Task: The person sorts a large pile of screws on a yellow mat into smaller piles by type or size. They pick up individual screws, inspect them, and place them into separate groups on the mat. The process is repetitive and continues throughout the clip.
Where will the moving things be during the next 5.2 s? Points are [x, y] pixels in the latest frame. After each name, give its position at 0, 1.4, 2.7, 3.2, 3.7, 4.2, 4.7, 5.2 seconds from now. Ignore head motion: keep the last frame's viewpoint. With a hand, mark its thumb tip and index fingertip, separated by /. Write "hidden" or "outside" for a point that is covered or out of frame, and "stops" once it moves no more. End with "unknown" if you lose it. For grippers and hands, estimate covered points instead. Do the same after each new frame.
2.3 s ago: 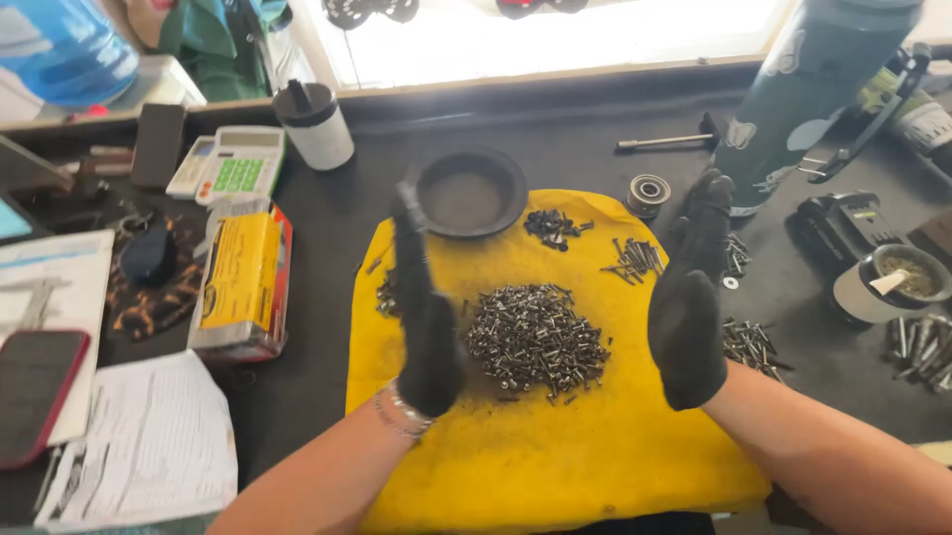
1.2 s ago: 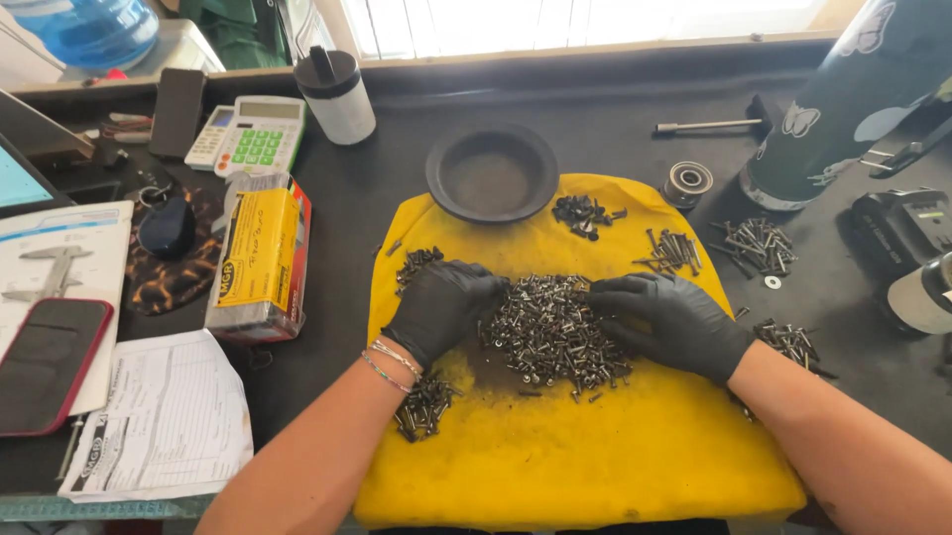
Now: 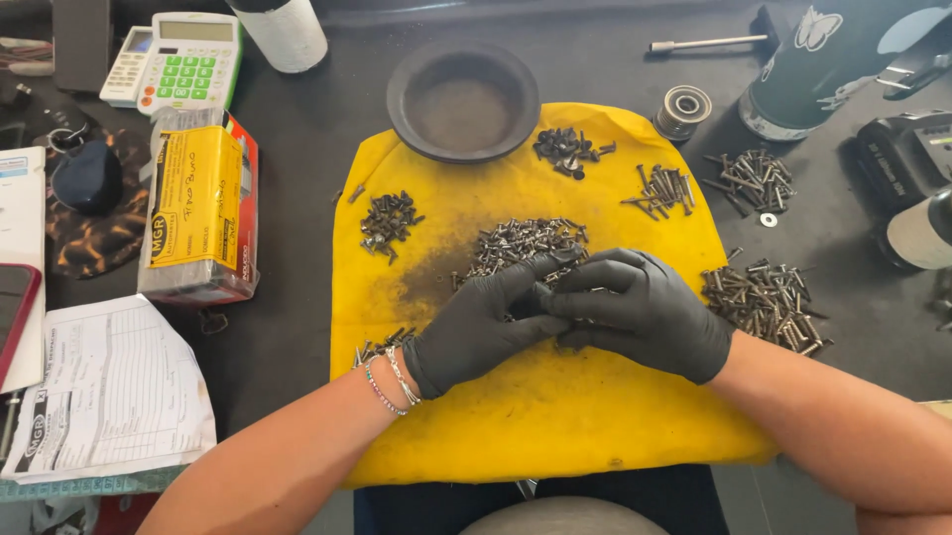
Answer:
long metal screw: [547, 291] [711, 270] hidden hidden hidden hidden hidden hidden
long metal screw: hidden hidden [557, 317] [637, 285] [695, 289] hidden hidden hidden
left hand: [564, 327]/[568, 255] [506, 354]/[493, 345] [554, 330]/[562, 319] [551, 320]/[564, 311] [524, 312]/[533, 322] [529, 320]/[543, 288] [521, 309]/[533, 298] [502, 314]/[516, 305]
right hand: [564, 336]/[547, 303] [724, 275]/[702, 263] [577, 352]/[562, 326] [649, 286]/[639, 276] [708, 282]/[688, 278] [606, 301]/[581, 254] [588, 335]/[559, 292] [601, 329]/[569, 274]

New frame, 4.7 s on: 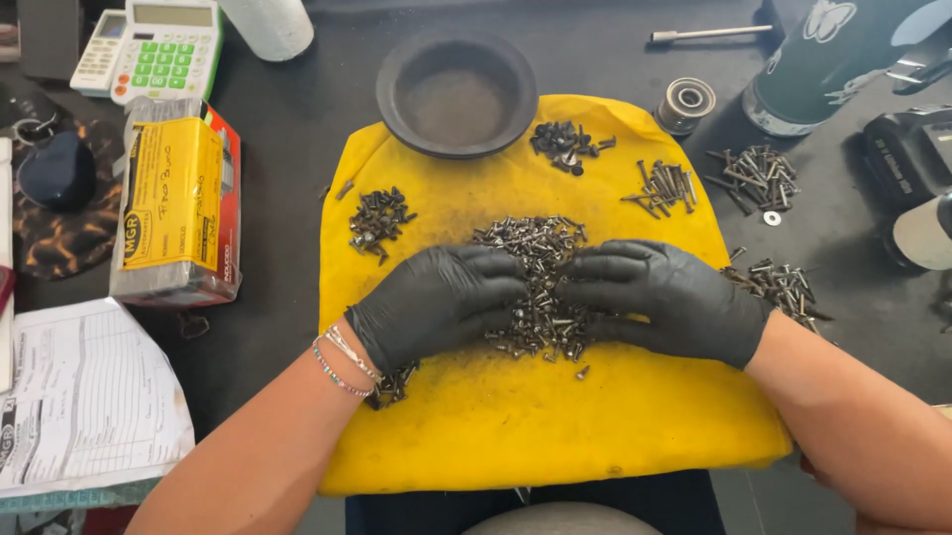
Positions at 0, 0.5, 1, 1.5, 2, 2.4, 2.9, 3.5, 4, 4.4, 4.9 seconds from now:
short metal screw: hidden hidden hidden hidden hidden [575, 271] [537, 302] [406, 228] [384, 202] hidden hidden
left hand: [518, 312]/[530, 301] [498, 316]/[513, 307] [470, 265]/[495, 268] [494, 298]/[515, 297] [489, 292]/[491, 289] [520, 297]/[518, 274] [533, 304]/[542, 288] [403, 234]/[416, 217] [380, 210]/[391, 190] [369, 192]/[398, 175] [462, 252]/[477, 224]
right hand: [587, 337]/[557, 294] [600, 332]/[567, 275] [555, 291]/[530, 262] [570, 332]/[560, 317] [566, 329]/[566, 312] [583, 279]/[576, 263] [557, 316]/[551, 298] [574, 285]/[571, 273] [575, 280]/[576, 269] [580, 267]/[577, 257] [565, 276]/[563, 254]

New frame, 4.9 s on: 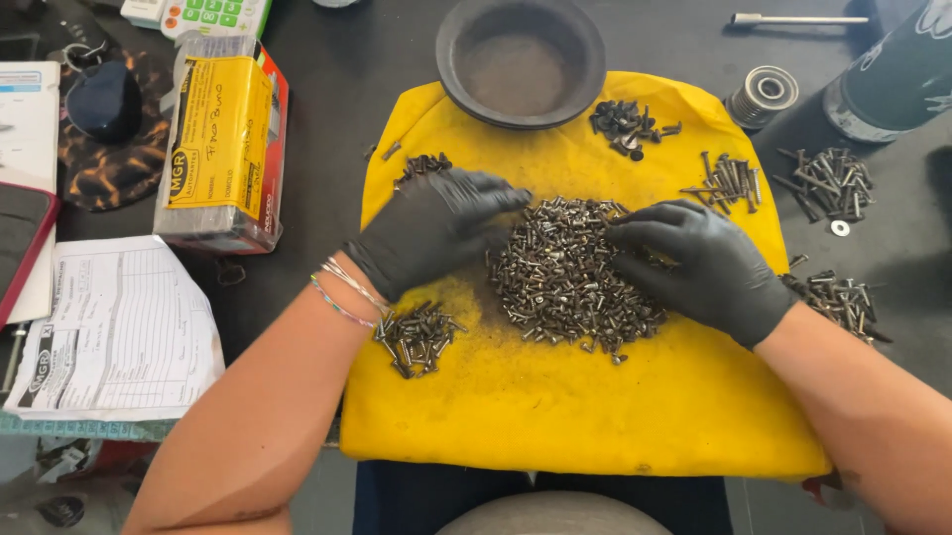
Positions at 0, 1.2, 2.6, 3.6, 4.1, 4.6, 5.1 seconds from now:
short dark screw: hidden hidden [587, 278] [427, 168] hidden hidden hidden
left hand: [506, 227]/[524, 200] [553, 293]/[559, 273] [582, 288]/[596, 278] [424, 164]/[426, 162] [448, 158]/[456, 152] [473, 178]/[479, 175] [476, 181]/[480, 172]
right hand: [610, 263]/[610, 241] [603, 299]/[594, 267] [586, 296]/[596, 281] [589, 320]/[586, 305] [597, 301]/[590, 287] [595, 307]/[592, 304] [584, 315]/[596, 298]

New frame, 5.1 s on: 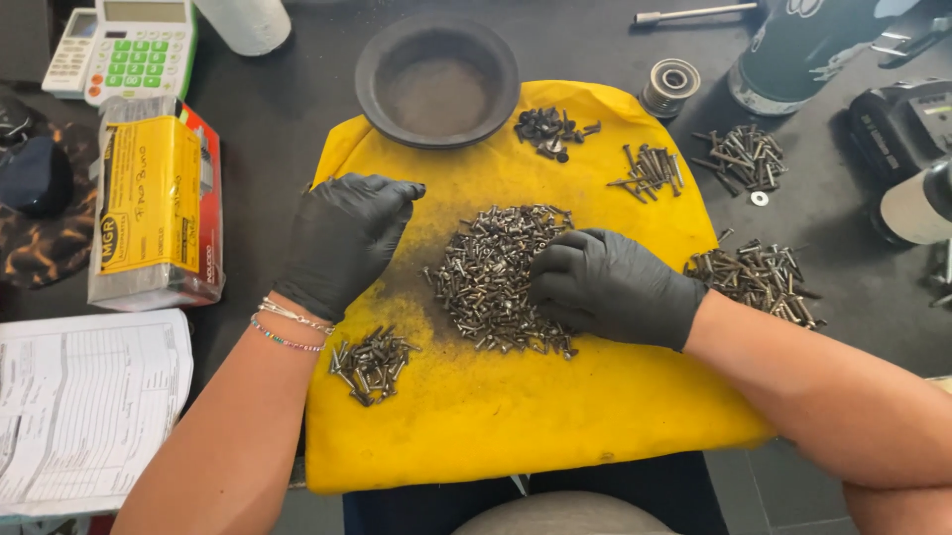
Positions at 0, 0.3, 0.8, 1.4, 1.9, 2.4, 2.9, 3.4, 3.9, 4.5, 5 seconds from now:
long metal screw: hidden [535, 302] [634, 248] [687, 278] [688, 274] hidden hidden hidden hidden hidden hidden
left hand: [408, 205]/[412, 196] [410, 201]/[412, 191] [408, 208]/[422, 177] [413, 213]/[426, 186] [416, 215]/[427, 191] [493, 303]/[516, 260] [495, 316]/[516, 282] [474, 277]/[479, 256] [488, 319]/[494, 285] [474, 263]/[466, 218] [509, 286]/[499, 280]
right hand: [534, 318]/[544, 300] [536, 311]/[542, 295] [642, 247]/[633, 234] [698, 261]/[686, 266] [694, 259]/[679, 249] [599, 301]/[584, 275] [591, 326]/[555, 273] [620, 245]/[613, 239] [562, 311]/[548, 282] [532, 278]/[523, 256] [537, 270]/[530, 255]

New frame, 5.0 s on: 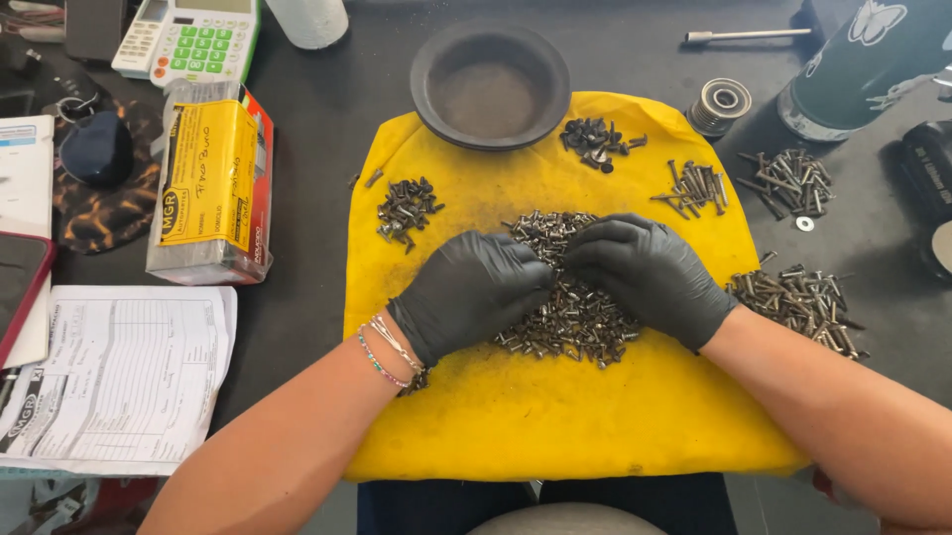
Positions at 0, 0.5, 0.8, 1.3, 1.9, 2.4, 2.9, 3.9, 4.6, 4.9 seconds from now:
short dark screw: hidden hidden hidden hidden [543, 246] [553, 258] [550, 255] [483, 204] [407, 185] hidden
left hand: [552, 290]/[543, 283] [516, 245]/[533, 231] [535, 258]/[538, 222] [528, 256]/[534, 237] [538, 248]/[548, 238] [533, 251]/[549, 215] [552, 269]/[554, 241] [472, 210]/[488, 198] [413, 181]/[419, 182] [416, 184]/[424, 183]
right hand: [576, 277]/[570, 262] [574, 281]/[571, 268] [567, 296]/[569, 274] [578, 292]/[577, 279] [580, 275]/[580, 261] [574, 286]/[570, 274] [570, 293]/[569, 275] [594, 268]/[589, 246] [602, 272]/[594, 263] [604, 273]/[596, 262]

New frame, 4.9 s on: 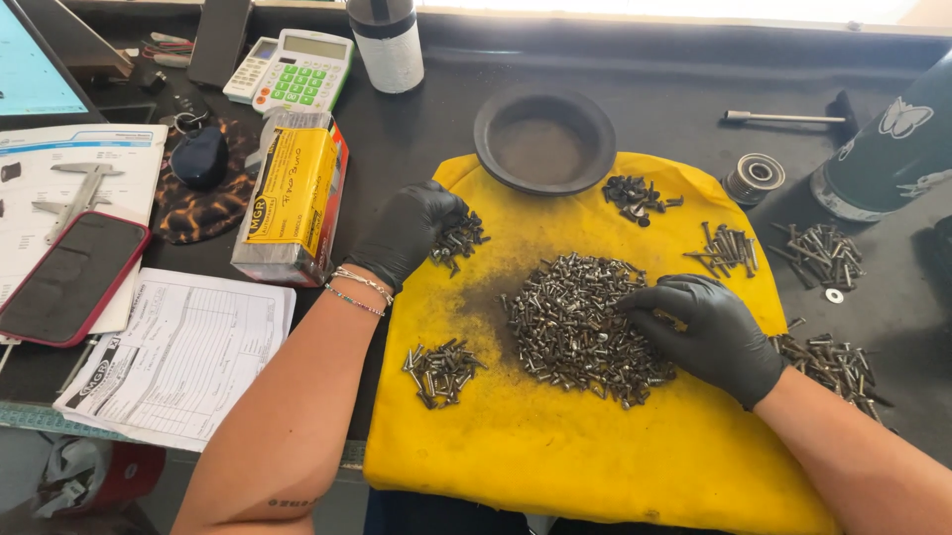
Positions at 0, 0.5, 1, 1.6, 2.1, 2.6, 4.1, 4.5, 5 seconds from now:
left hand: [463, 218]/[470, 217] [457, 215]/[465, 218] [451, 220]/[463, 220] [446, 219]/[452, 223] [445, 219]/[450, 222] [445, 215]/[452, 219] [441, 219]/[453, 220] [447, 209]/[458, 202] [476, 207]/[482, 164]

